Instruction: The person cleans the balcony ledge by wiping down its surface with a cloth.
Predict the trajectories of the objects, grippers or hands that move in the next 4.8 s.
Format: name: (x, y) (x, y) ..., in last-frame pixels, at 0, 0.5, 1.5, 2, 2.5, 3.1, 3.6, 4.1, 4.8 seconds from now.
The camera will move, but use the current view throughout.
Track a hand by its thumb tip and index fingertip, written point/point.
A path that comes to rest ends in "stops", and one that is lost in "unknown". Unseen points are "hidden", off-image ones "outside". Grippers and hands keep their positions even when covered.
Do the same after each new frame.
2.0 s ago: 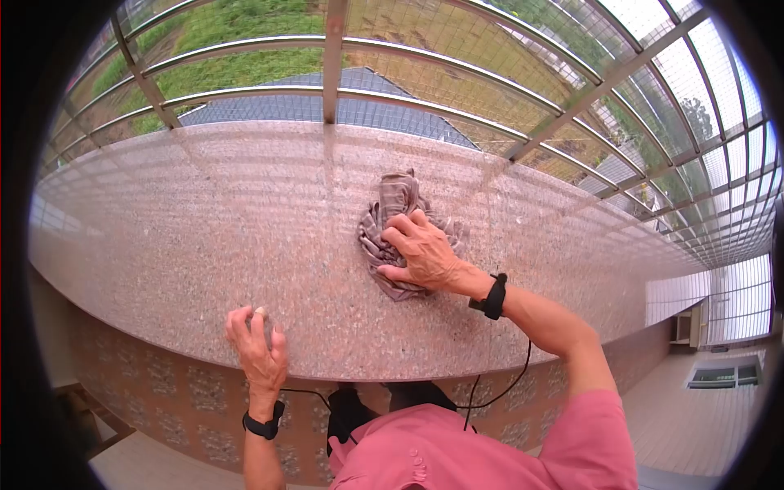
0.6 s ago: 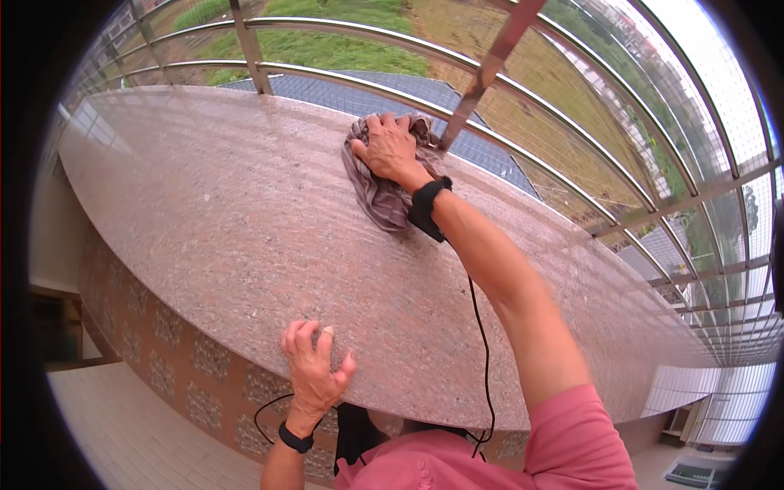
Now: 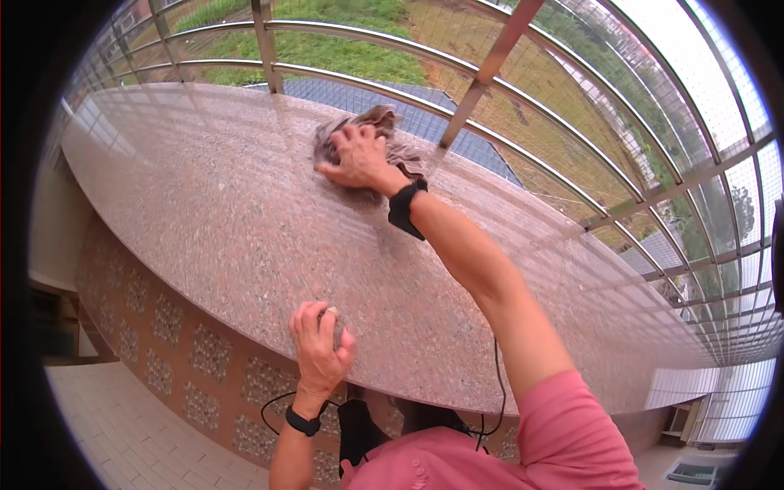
mauve striped cleaning cloth: (363, 147) (386, 208) (444, 239) (416, 358) (498, 255) (507, 221) (532, 309) (531, 375) (523, 376)
left hand: (347, 330)/(335, 310) (339, 331)/(332, 314) (341, 334)/(334, 312) (343, 338)/(335, 314) (343, 337)/(336, 315) (343, 332)/(338, 313) (345, 337)/(343, 321) (348, 342)/(344, 324) (354, 346)/(351, 324)
right hand: (319, 167)/(334, 136) (387, 233)/(397, 213) (419, 258)/(428, 237) (406, 396)/(414, 379) (493, 235)/(502, 207) (502, 201)/(516, 185) (528, 314)/(546, 294) (528, 383)/(547, 366) (515, 385)/(533, 371)

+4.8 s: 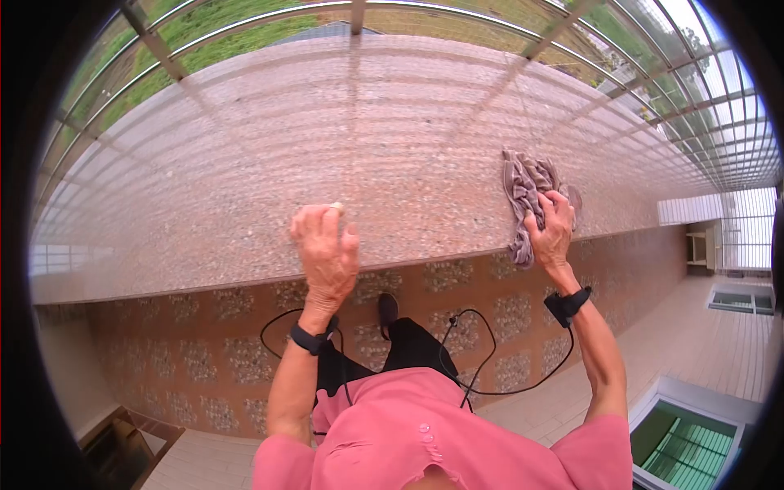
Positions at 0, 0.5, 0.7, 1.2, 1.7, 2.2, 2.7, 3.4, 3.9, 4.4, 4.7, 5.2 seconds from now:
mauve striped cleaning cloth: (533, 200) (341, 225) (291, 224) (295, 141) (263, 82) (193, 106) (238, 76) (168, 212) (188, 271) (199, 157) (235, 120) (259, 61)
left hand: (350, 226)/(338, 206) (211, 269)/(205, 247) (150, 260)/(145, 245) (148, 254)/(141, 243) (153, 254)/(142, 245) (148, 255)/(139, 246) stops
right hand: (530, 212)/(540, 191) (322, 246)/(331, 211) (273, 249)/(277, 213) (277, 123)/(285, 96) (226, 75)/(241, 54) (177, 112)/(177, 98) (217, 88)/(224, 71) (181, 263)/(165, 229) (209, 313)/(183, 291) (204, 186)/(187, 133) (226, 164)/(220, 123) (232, 79)/(242, 48)

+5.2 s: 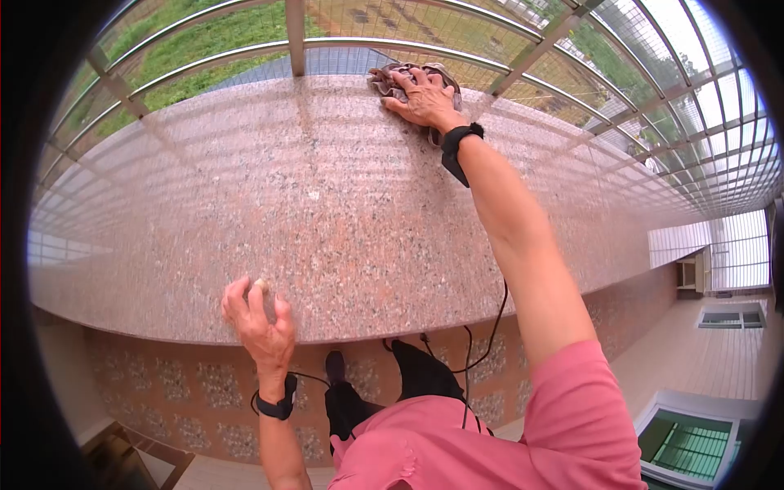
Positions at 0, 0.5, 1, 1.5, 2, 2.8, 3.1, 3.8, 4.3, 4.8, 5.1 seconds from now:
mauve striped cleaning cloth: (416, 93) (397, 217) (423, 290) (577, 260) (569, 264) (372, 289) (313, 283) (306, 288) (312, 295) (319, 291) (318, 291)
left hand: (276, 299)/(261, 283) (277, 296)/(264, 282) (274, 293)/(265, 283) (268, 292)/(258, 280) (275, 294)/(268, 285) (282, 299)/(267, 277) (259, 302)/(244, 271) (257, 288)/(235, 268) (264, 293)/(244, 272) (341, 317)/(334, 281) (334, 311)/(332, 277)
right hand: (383, 101)/(392, 69) (362, 262)/(358, 218) (402, 325)/(395, 302) (565, 280)/(570, 259) (548, 274)/(561, 256) (331, 317)/(337, 283) (276, 309)/(271, 280) (457, 283)/(457, 273) stops

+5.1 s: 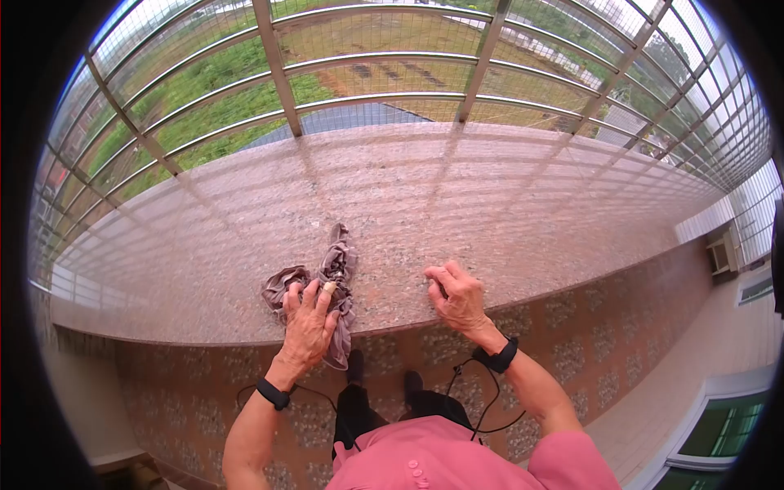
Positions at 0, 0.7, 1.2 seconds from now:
mauve striped cleaning cloth: (318, 294) (320, 289) (312, 261)
left hand: (333, 311)/(329, 281) (334, 316)/(331, 280) (315, 272)/(324, 244)

